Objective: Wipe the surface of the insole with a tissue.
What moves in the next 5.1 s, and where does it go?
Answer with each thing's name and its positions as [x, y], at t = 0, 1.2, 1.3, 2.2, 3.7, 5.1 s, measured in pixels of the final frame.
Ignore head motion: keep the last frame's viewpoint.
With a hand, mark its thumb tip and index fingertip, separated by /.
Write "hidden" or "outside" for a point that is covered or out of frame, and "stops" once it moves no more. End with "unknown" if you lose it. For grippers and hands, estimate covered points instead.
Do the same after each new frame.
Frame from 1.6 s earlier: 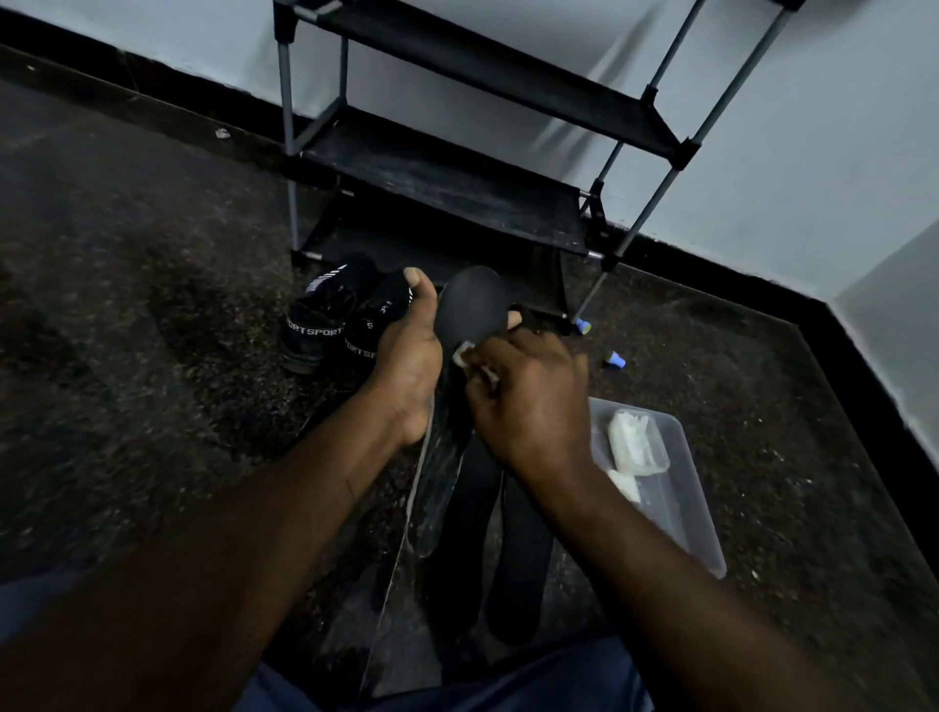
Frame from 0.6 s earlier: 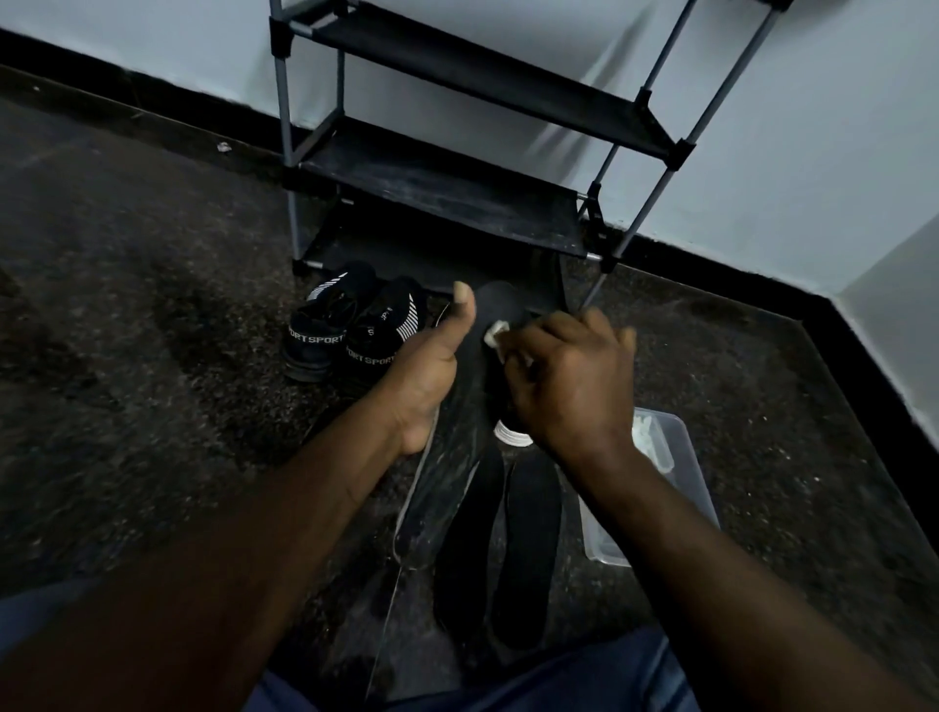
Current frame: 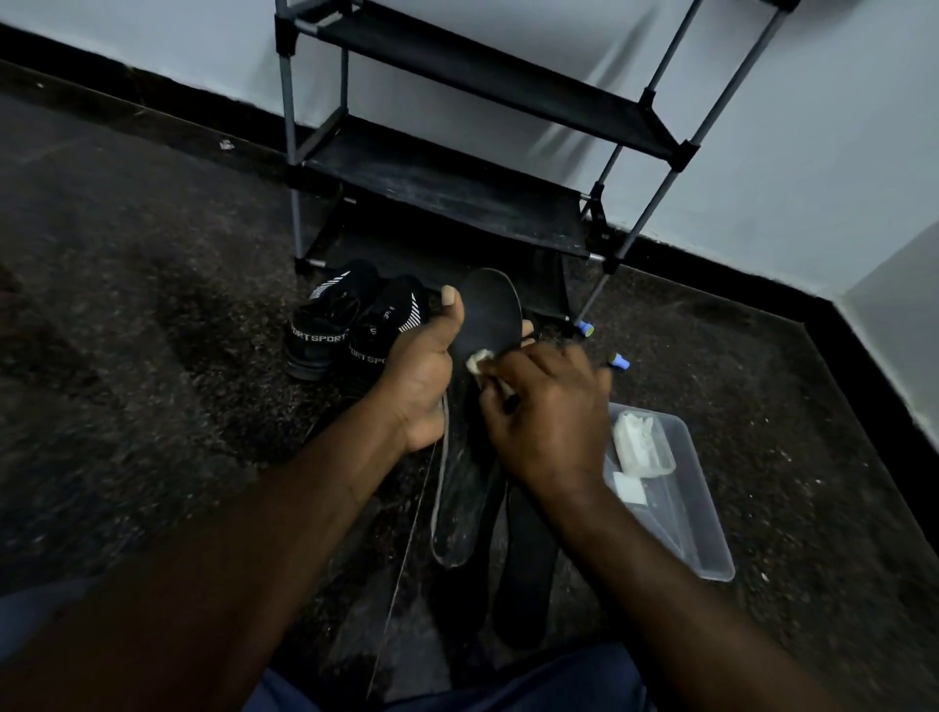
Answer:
crumpled white tissue: [480, 363] [467, 356] [465, 373] [515, 362] [456, 357] [468, 326]
right hand: [491, 380]/[497, 374] [475, 365]/[470, 363] [478, 387]/[480, 385] [521, 368]/[514, 352] [462, 371]/[454, 351] [471, 330]/[467, 329]

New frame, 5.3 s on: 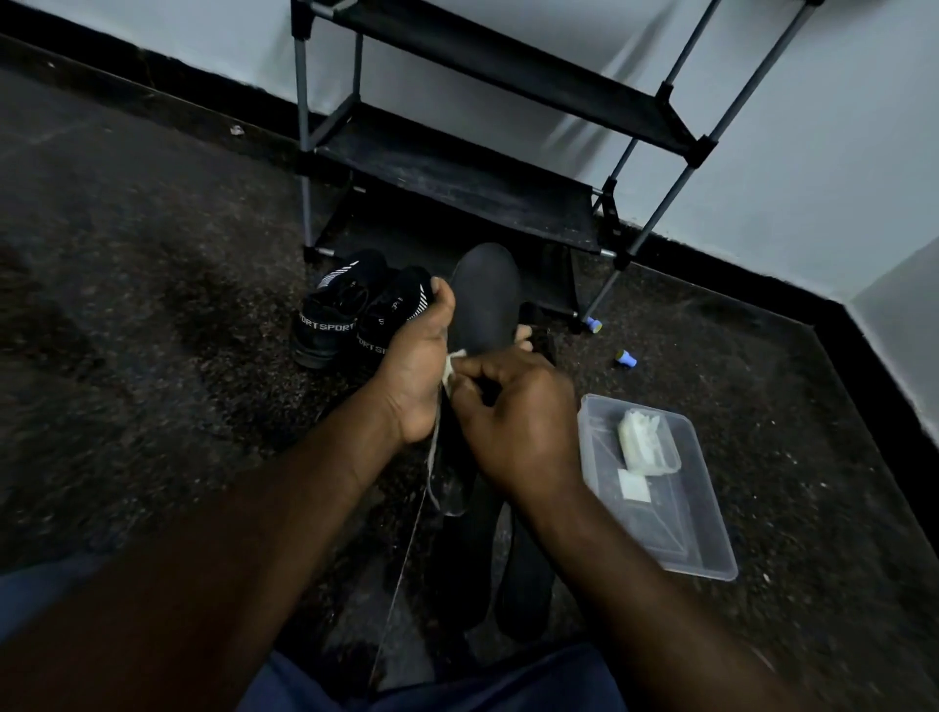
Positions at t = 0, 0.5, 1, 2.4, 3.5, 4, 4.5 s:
black insole with pale edge: [455, 404] [480, 366] [485, 374] [474, 379] [463, 403] [475, 396] [490, 390]
crumpled white tissue: [452, 367] [501, 320] [509, 345] [489, 354] [466, 372] [486, 359] [515, 341]
left hand: [440, 276]/[503, 313] [476, 290]/[528, 316] [475, 296]/[531, 330] [462, 296]/[519, 327] [466, 308]/[519, 335] [479, 311]/[521, 338] [485, 308]/[516, 330]
right hand: [458, 373]/[447, 368] [510, 327]/[506, 330] [515, 354]/[516, 355] [497, 368]/[493, 358] [475, 397]/[461, 378] [501, 386]/[485, 367] [530, 365]/[517, 340]

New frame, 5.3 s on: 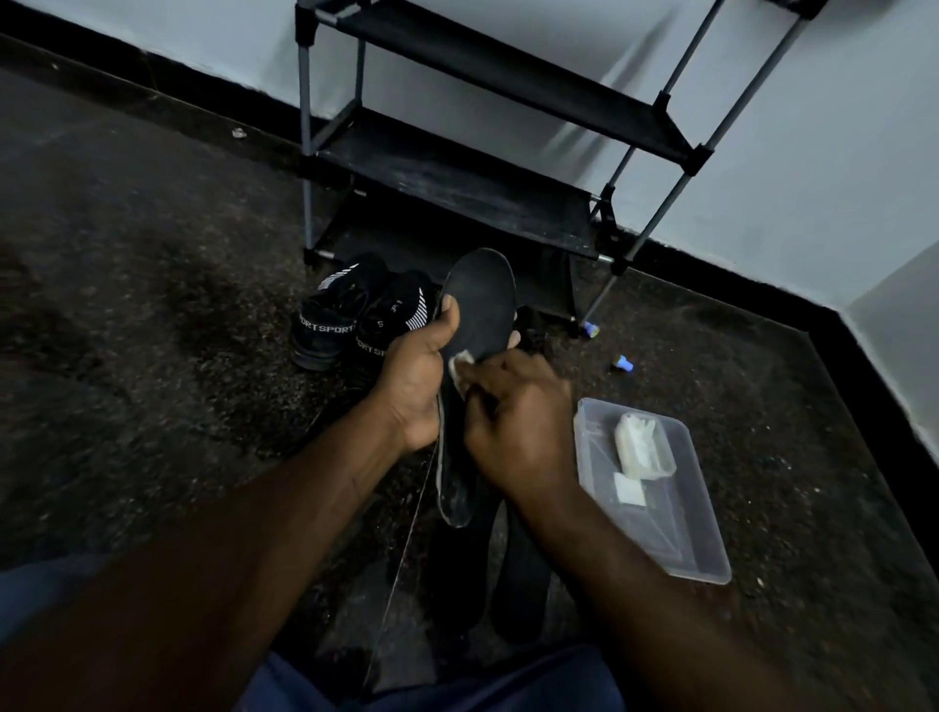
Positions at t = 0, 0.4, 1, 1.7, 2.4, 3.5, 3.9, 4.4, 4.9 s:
black insole with pale edge: [455, 396] [480, 400] [476, 393] [461, 375] [497, 322] [489, 316] [467, 318] [463, 321] [478, 309]
crumpled white tissue: [461, 367] [501, 295] [521, 314] [494, 403] [516, 365] [462, 369] [443, 393] [443, 394] [470, 346]
left hand: [455, 300]/[496, 321] [469, 313]/[499, 321] [466, 304]/[503, 323] [437, 291]/[502, 315] [464, 295]/[531, 333] [456, 290]/[516, 317] [436, 288]/[501, 318] [431, 286]/[503, 318] [451, 299]/[496, 324]
right hand: [474, 391]/[454, 371] [509, 306]/[499, 292] [536, 324]/[518, 307] [504, 414]/[496, 395] [518, 371]/[513, 358] [471, 375]/[456, 363] [452, 405]/[438, 386] [452, 403]/[443, 391] [482, 355]/[480, 350]

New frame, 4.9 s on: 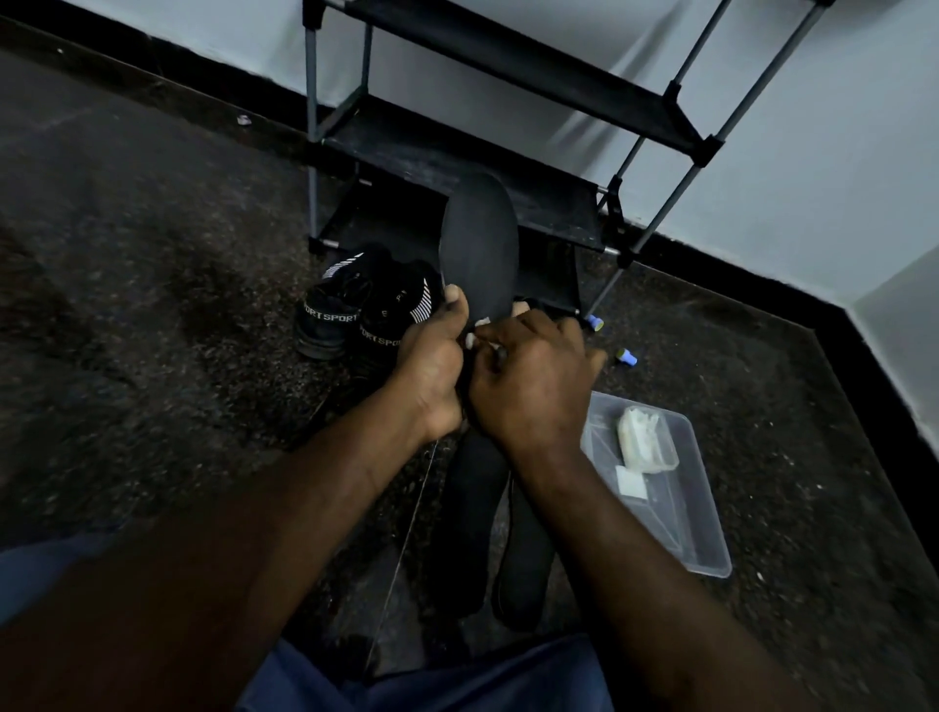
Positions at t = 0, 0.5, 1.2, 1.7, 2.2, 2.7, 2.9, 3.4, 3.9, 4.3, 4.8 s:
black insole with pale edge: [484, 298] [485, 298] [483, 302] [490, 301] [496, 303] [503, 313] [505, 324] [505, 336] [506, 335] [493, 354] [484, 354]
crumpled white tissue: [475, 335] [470, 350] [464, 348] [477, 340] [508, 322] [549, 297] [552, 306] [547, 299] [534, 283] [513, 290] [496, 321]
left hand: [457, 287]/[501, 313] [457, 291]/[500, 308] [452, 292]/[493, 310] [466, 295]/[501, 315] [473, 296]/[505, 313] [492, 307]/[510, 305] [492, 325]/[506, 295] [496, 349]/[513, 299] [497, 346]/[516, 297] [479, 287]/[505, 291] [478, 287]/[499, 277]
right hand: [487, 343]/[485, 339] [478, 366]/[473, 357] [478, 364]/[472, 360] [489, 354]/[490, 351] [515, 332]/[514, 327] [563, 293]/[561, 294] [571, 313]/[569, 301] [552, 292]/[560, 311] [550, 284]/[557, 269] [521, 300]/[514, 297] [505, 326]/[501, 325]

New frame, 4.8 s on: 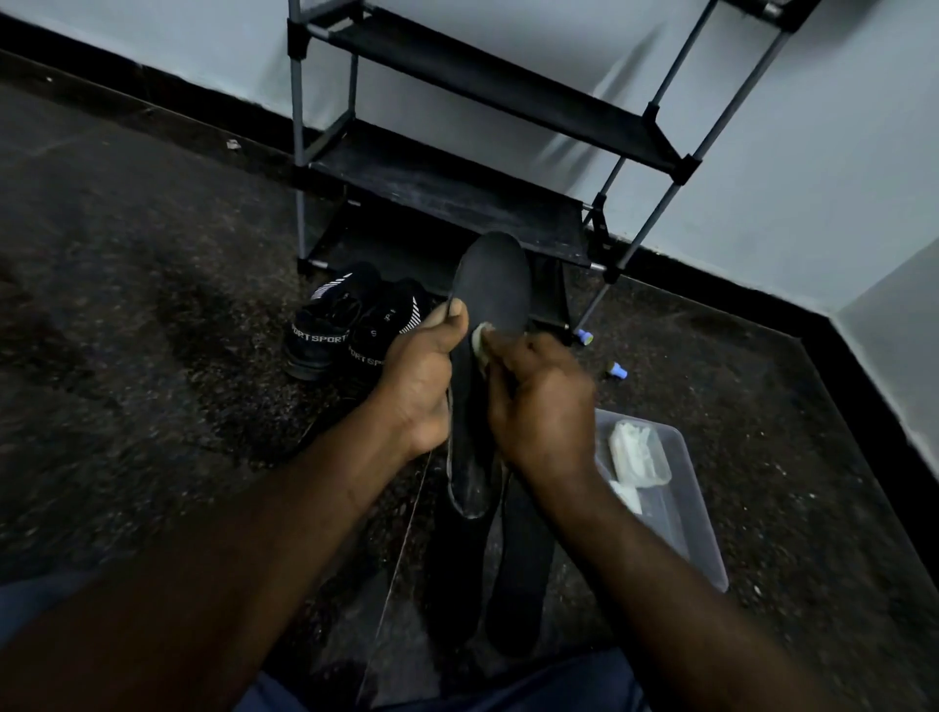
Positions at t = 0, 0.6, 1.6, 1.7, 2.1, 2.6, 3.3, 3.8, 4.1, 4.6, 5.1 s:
black insole with pale edge: [471, 374] [457, 390] [462, 349] [465, 347] [468, 356] [512, 323] [510, 336] [511, 338] [513, 346] [521, 345] [515, 354]
crumpled white tissue: [481, 342] [455, 360] [433, 418] [448, 389] [485, 366] [524, 342] [530, 341] [532, 336] [530, 333] [544, 309] [488, 383]
left hand: [463, 308]/[484, 298] [457, 314]/[478, 303] [429, 296]/[454, 288] [435, 294]/[460, 286] [456, 301]/[484, 301] [501, 332]/[551, 354] [478, 317]/[535, 343] [478, 315]/[539, 345] [490, 324]/[541, 359] [494, 322]/[544, 357] [484, 327]/[539, 363]
right hand: [490, 347]/[487, 346] [471, 388]/[456, 361] [450, 425]/[444, 406] [462, 396]/[457, 378] [495, 376]/[501, 347] [527, 354]/[537, 330] [545, 357]/[540, 354] [542, 352]/[540, 347] [546, 346]/[547, 339] [560, 319]/[560, 316] [506, 390]/[493, 381]

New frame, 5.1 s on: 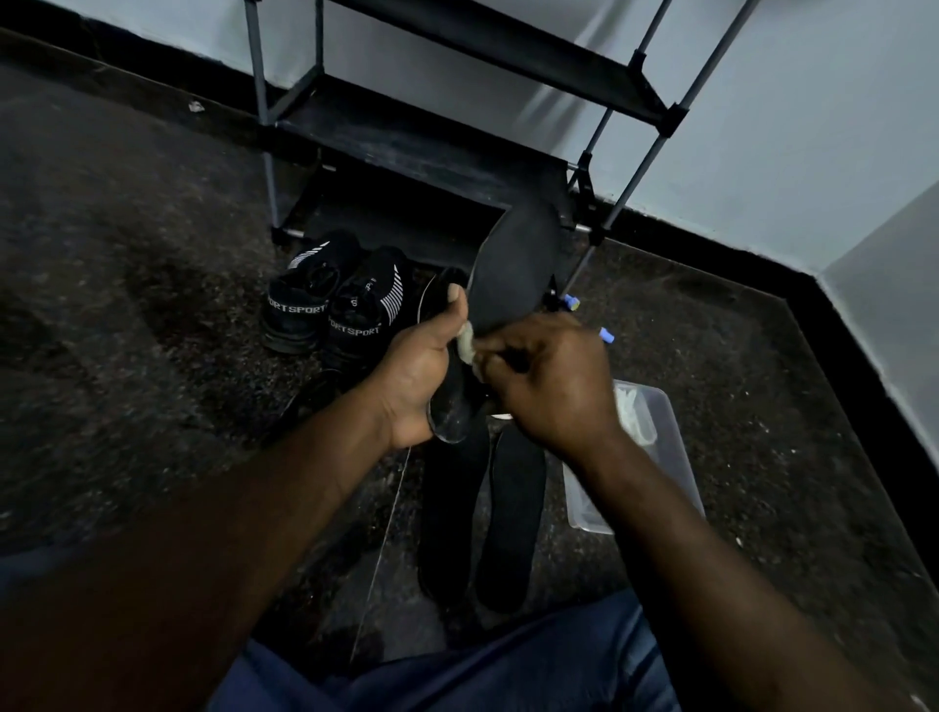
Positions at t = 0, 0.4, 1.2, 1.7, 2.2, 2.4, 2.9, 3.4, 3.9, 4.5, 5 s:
black insole with pale edge: [494, 314] [491, 286] [458, 289] [454, 291] [471, 286] [464, 291] [453, 289] [468, 286] [464, 282] [458, 280] [453, 280]
crumpled white tissue: [468, 345] [485, 328] [434, 391] [444, 384] [460, 344] [446, 361] [436, 349] [461, 348] [480, 310] [477, 295] [438, 353]
left hand: [462, 287]/[520, 324] [462, 290]/[513, 313] [427, 269]/[498, 291] [424, 271]/[490, 295] [456, 279]/[504, 300] [442, 284]/[511, 304] [429, 278]/[491, 298] [447, 289]/[500, 305] [446, 288]/[508, 312] [441, 278]/[505, 304] [422, 273]/[478, 292]
right hand: [486, 351]/[473, 342] [504, 337]/[495, 324] [447, 409]/[444, 397] [454, 405]/[449, 392] [473, 363]/[471, 344] [455, 384]/[452, 361] [448, 383]/[437, 359] [473, 373]/[460, 353] [496, 319]/[485, 312] [488, 309]/[484, 307] [454, 369]/[442, 355]

